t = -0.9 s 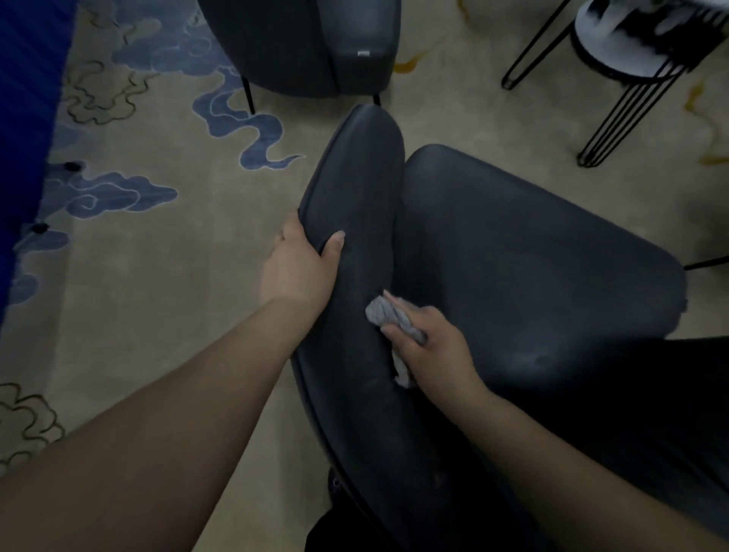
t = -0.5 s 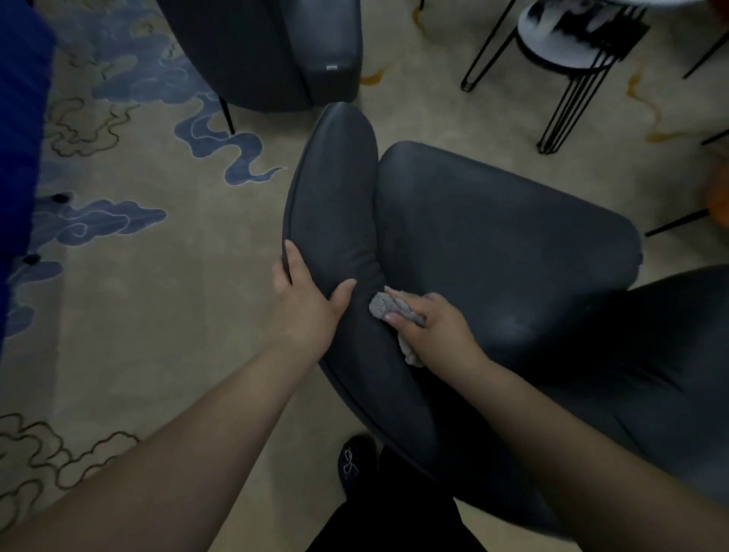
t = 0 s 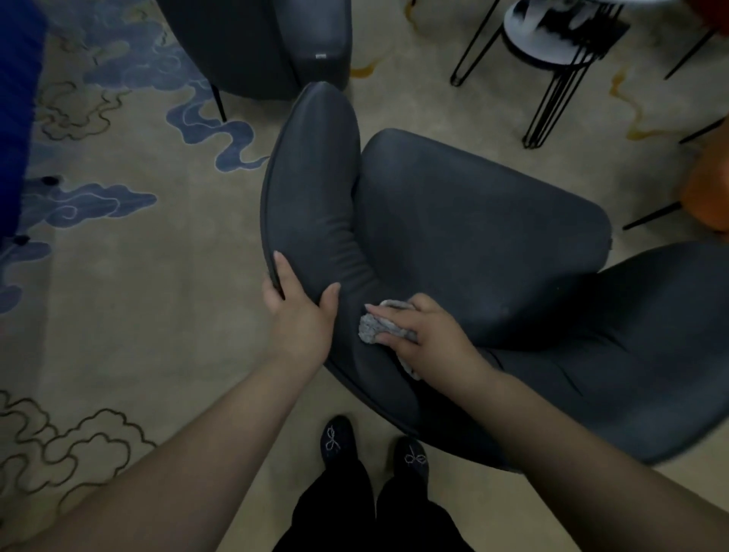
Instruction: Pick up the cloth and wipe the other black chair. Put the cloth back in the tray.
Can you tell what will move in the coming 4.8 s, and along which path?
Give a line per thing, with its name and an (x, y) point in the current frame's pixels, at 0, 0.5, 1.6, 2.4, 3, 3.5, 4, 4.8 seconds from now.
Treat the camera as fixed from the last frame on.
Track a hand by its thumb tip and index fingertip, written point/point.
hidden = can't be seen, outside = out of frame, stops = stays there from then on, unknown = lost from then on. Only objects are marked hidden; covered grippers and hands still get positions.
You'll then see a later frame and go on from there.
grey cloth: (385, 328) (423, 348) (389, 226) (239, 81) outside outside outside outside
left hand: (335, 280)/(273, 251) (357, 307)/(284, 280) (258, 294)/(225, 229) (96, 116)/(90, 60) outside outside outside outside
right hand: (377, 334)/(368, 299) (416, 350)/(405, 321) (379, 213)/(380, 185) (232, 59)/(245, 38) outside outside outside outside

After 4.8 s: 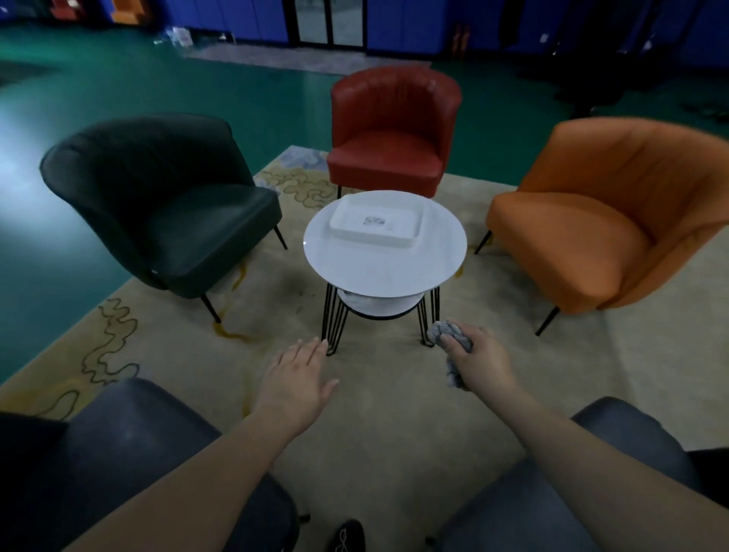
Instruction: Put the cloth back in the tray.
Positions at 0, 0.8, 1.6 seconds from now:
grey cloth: (449, 344) (427, 222) (395, 196)
left hand: (337, 372)/(322, 333) (353, 234)/(344, 216) (351, 201)/(349, 189)
right hand: (444, 333)/(439, 330) (427, 216)/(428, 209) (397, 190)/(400, 185)

